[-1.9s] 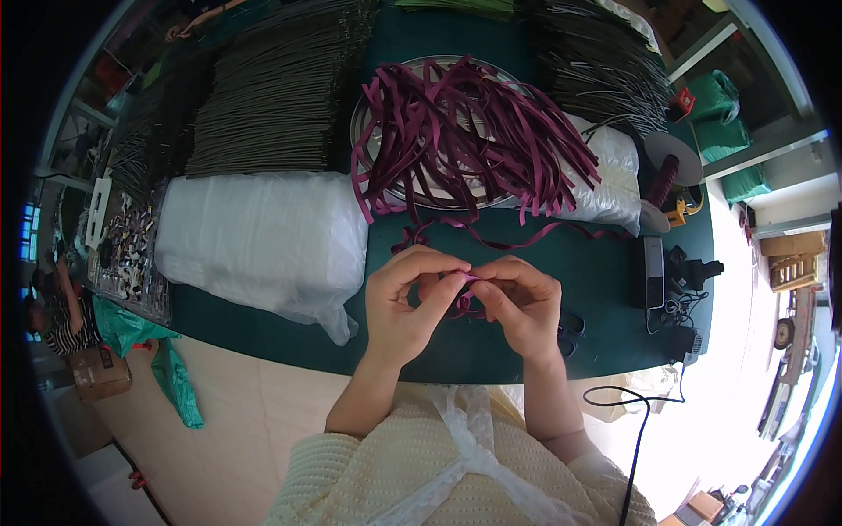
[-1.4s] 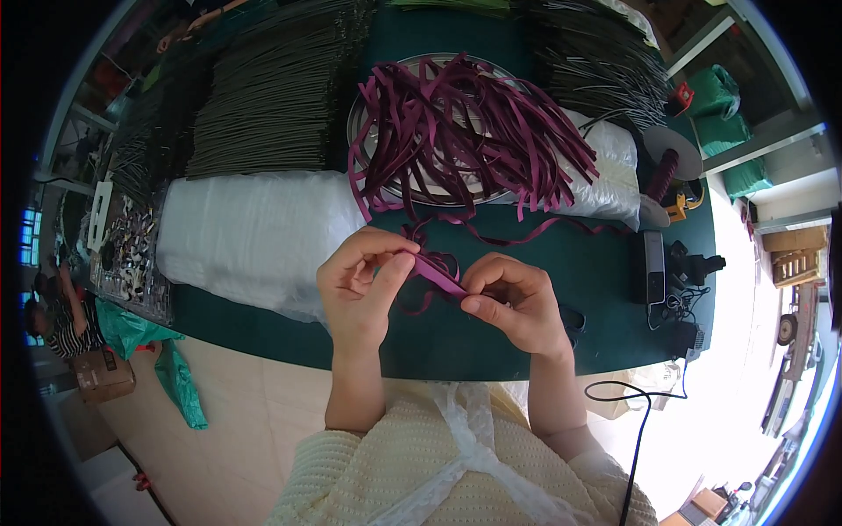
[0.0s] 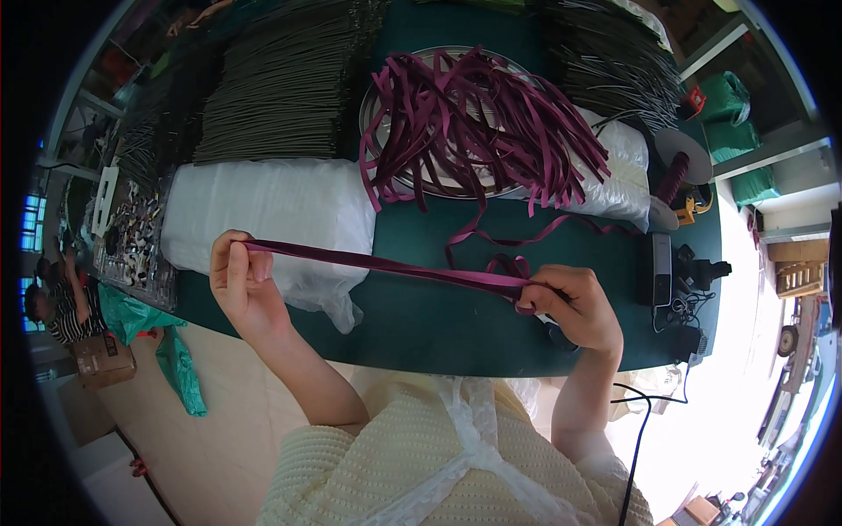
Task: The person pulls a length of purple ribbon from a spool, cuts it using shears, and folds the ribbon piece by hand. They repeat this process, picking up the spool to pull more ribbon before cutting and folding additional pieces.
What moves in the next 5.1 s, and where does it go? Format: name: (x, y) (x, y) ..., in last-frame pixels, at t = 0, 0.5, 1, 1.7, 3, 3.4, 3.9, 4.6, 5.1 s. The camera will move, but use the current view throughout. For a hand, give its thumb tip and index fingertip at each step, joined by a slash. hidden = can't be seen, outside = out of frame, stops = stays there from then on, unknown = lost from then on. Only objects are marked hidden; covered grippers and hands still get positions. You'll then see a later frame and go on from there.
long purple ribbon: (500, 270) (522, 265) (507, 283) (550, 267) (551, 265) (555, 266) (554, 266) (513, 297) (510, 287)
purple ribbon strip: (375, 263) (335, 245) (408, 246) (430, 271) (389, 263) (384, 262) (388, 265) (387, 249) (391, 242)
left hand: (234, 247)/(242, 236) (255, 239)/(259, 230) (391, 251)/(393, 245) (424, 280)/(427, 266) (303, 253)/(309, 240) (297, 251)/(302, 239) (288, 240)/(294, 229) (267, 241)/(274, 230) unknown
right hand: (531, 292)/(526, 296) (592, 272)/(591, 277) (491, 272)/(492, 248) (435, 284)/(427, 273) (453, 285)/(450, 273) (459, 291)/(464, 281) (456, 299)/(467, 288) (493, 281)/(488, 278) (512, 268)/(511, 257)

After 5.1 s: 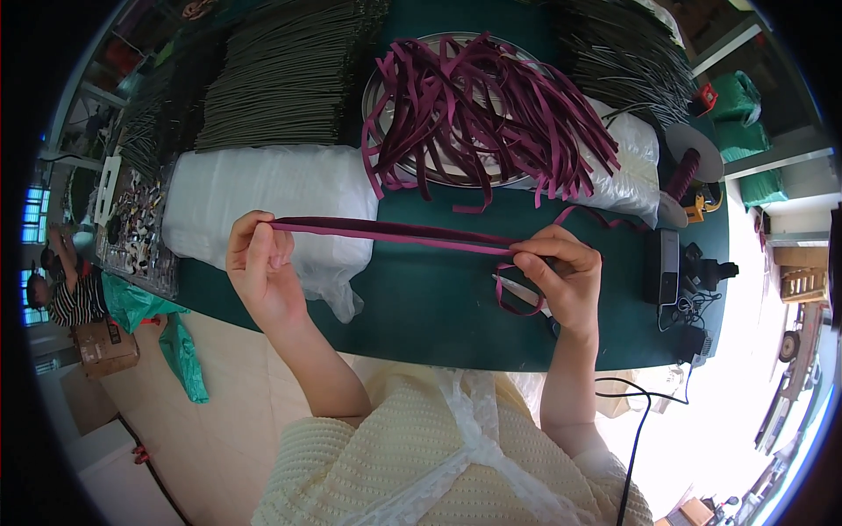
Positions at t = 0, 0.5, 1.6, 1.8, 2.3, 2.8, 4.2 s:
long purple ribbon: (513, 280) (514, 275) (524, 266) (523, 266) (526, 266) (535, 268) (533, 267)
purple ribbon strip: (392, 230) (397, 230) (410, 226) (411, 228) (412, 246) (414, 272) (412, 245)
right hand: (516, 260)/(515, 248) (525, 260)/(530, 248) (551, 241)/(561, 238) (555, 245)/(567, 242) (554, 249)/(568, 248) (551, 264)/(565, 260) (550, 264)/(557, 257)

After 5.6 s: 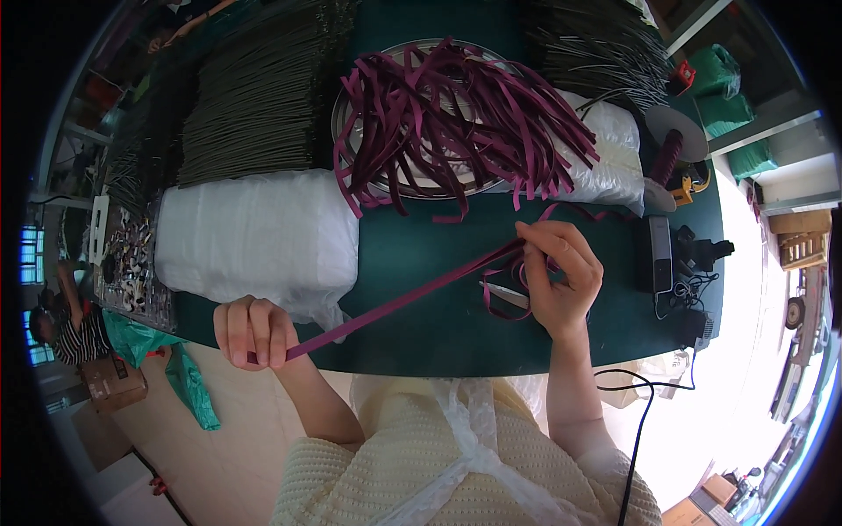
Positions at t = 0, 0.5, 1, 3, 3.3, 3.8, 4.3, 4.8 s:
long purple ribbon: (507, 263) (512, 263) (517, 260) (528, 239) (532, 248) (530, 245) (540, 274) (545, 254)
purple ribbon strip: (395, 305) (405, 309) (411, 304) (446, 292) (438, 331) (432, 309) (426, 286) (421, 280)
left hand: (230, 350)/(230, 349) (253, 375)/(250, 373) (254, 380)/(257, 385) (442, 267)/(462, 248) (468, 277)/(484, 293) (458, 291)/(464, 294) (452, 287)/(447, 289) (440, 272)/(435, 277)
right hand: (533, 244)/(525, 228) (533, 246)/(524, 237) (540, 240)/(534, 234) (485, 287)/(471, 282) (497, 302)/(481, 294) (497, 290)/(491, 269) (561, 240)/(565, 237) (567, 333)/(575, 306)

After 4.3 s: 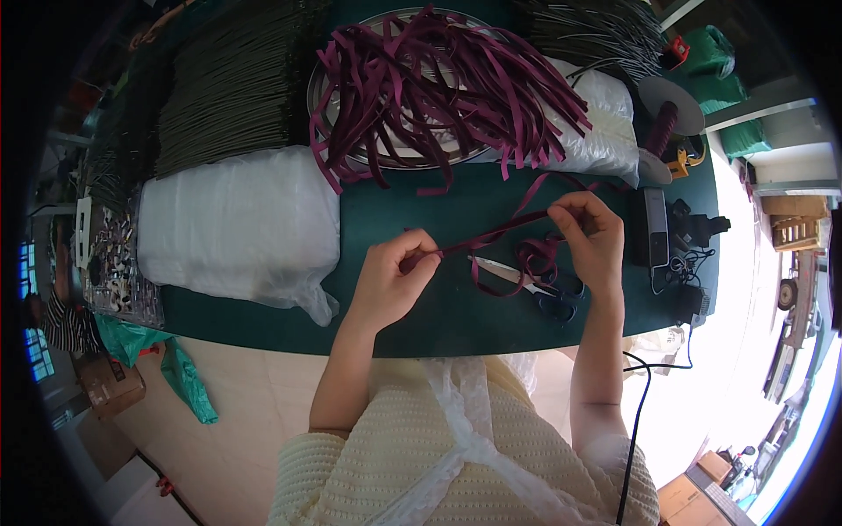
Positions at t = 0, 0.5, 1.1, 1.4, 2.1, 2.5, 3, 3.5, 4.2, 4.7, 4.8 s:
blue-handled shears: (529, 283) (531, 281) (554, 315) (603, 369) (508, 340) (459, 306) (460, 309) (466, 308) (473, 310) (478, 273) (465, 272)
long purple ribbon: (530, 247) (535, 226) (539, 236) (549, 241) (539, 229) stops
purple ribbon strip: (410, 263) (405, 257) (399, 303) (399, 304) (405, 296) (402, 305) (404, 314) (405, 316) (407, 316) (409, 270) (408, 268)
purple ribbon strip: hidden hidden hidden hidden hidden hidden hidden hidden (430, 270) (421, 259) (419, 255)
left hand: (437, 263)/(433, 265) (424, 248)/(419, 253) (425, 249)/(420, 257) (424, 248)/(421, 256) (412, 249)/(416, 255) (411, 263)/(412, 269) (418, 269)/(419, 278) (422, 268)/(426, 278) (425, 271)/(426, 279) (418, 265)/(425, 268) (415, 264)/(423, 263)
right hand: (552, 211)/(556, 208) (560, 309)/(568, 280) (574, 352)/(576, 318) (595, 395)/(603, 358) (531, 401)/(492, 344) (472, 362)/(444, 315) (470, 366)/(447, 315) (471, 360)/(457, 317) (470, 355)/(463, 320) (475, 307)/(486, 270) (472, 304)/(478, 264)

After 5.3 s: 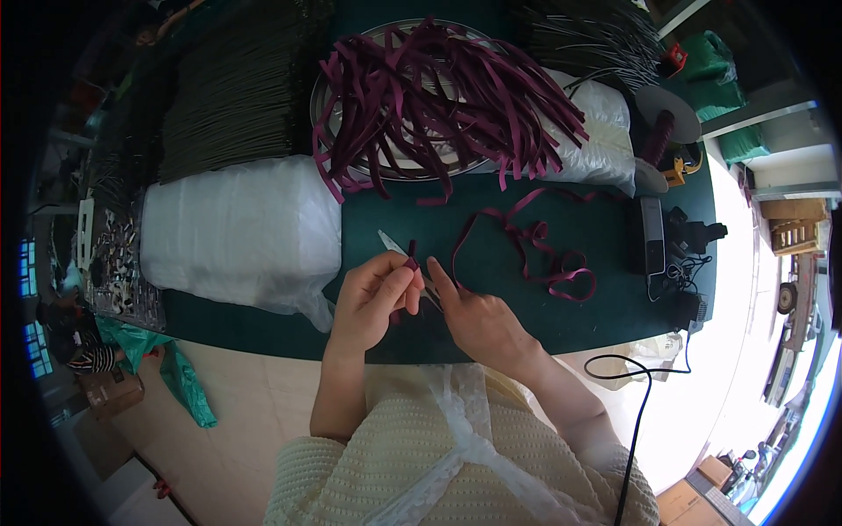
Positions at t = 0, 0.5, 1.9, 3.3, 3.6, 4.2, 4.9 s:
blue-handled shears: (424, 283) (433, 303) stops
long purple ribbon: (533, 237) (533, 237) (533, 237) (534, 239) (514, 225) (535, 261) (529, 257)
purple ribbon strip: (408, 270) (433, 282) (315, 270) (327, 317) (315, 337) (427, 270) (433, 259)
purple ribbon strip: (412, 262) (438, 281) (553, 176) hidden hidden hidden hidden
left hand: (404, 270)/(417, 280) (435, 283)/(442, 306) (287, 253)/(301, 266) (330, 279)/(350, 284) (367, 253)/(389, 256) (416, 239)/(444, 239) (431, 254)/(436, 239)
right hand: (448, 306)/(443, 273) (452, 292)/(451, 272) (631, 183)/(618, 180) (466, 251)/(449, 244) (506, 244)/(523, 250) (467, 272)/(461, 246) (452, 274)/(452, 266)

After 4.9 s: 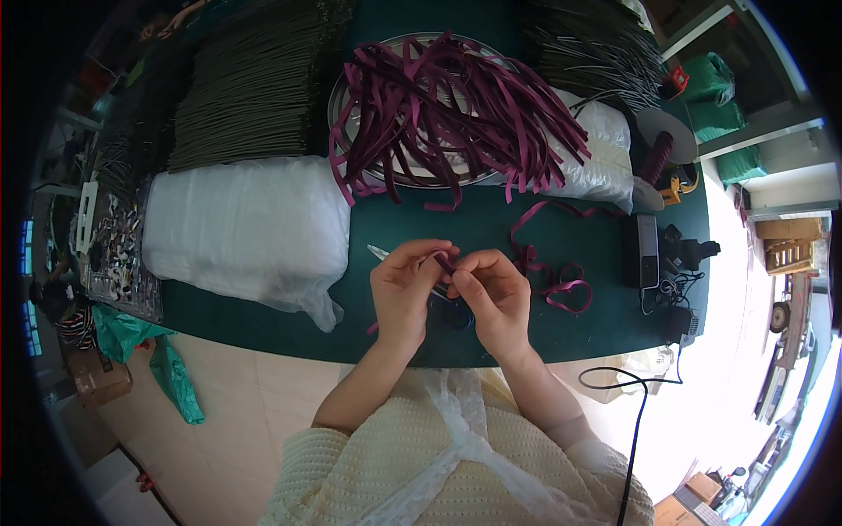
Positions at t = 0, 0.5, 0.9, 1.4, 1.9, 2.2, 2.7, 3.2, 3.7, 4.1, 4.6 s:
long purple ribbon: (531, 264) (534, 264) (534, 264) (533, 265) (550, 283) (562, 297) (524, 314) (605, 326) (582, 312) (547, 304) (524, 295)
purple ribbon strip: (441, 262) (452, 260) (455, 264) (451, 260) (454, 266) (454, 271) (487, 280) (429, 280) (402, 262) (390, 267) (351, 253)
left hand: (439, 258)/(444, 243) (440, 262)/(454, 247) (444, 267)/(454, 248) (449, 269)/(453, 250) (448, 274)/(456, 257) (444, 272)/(454, 251) (470, 286)/(484, 258) (420, 295)/(432, 264) (362, 259)/(370, 238) (337, 251)/(348, 230) (299, 237)/(315, 224)
right hand: (459, 277)/(459, 269) (465, 268)/(468, 264) (465, 268)/(470, 265) (463, 269)/(466, 266) (453, 288)/(449, 251) (455, 302)/(452, 249) (525, 295)/(480, 186) (439, 281)/(425, 270) (423, 294)/(414, 263) (391, 288)/(389, 259) (387, 273)/(373, 271)

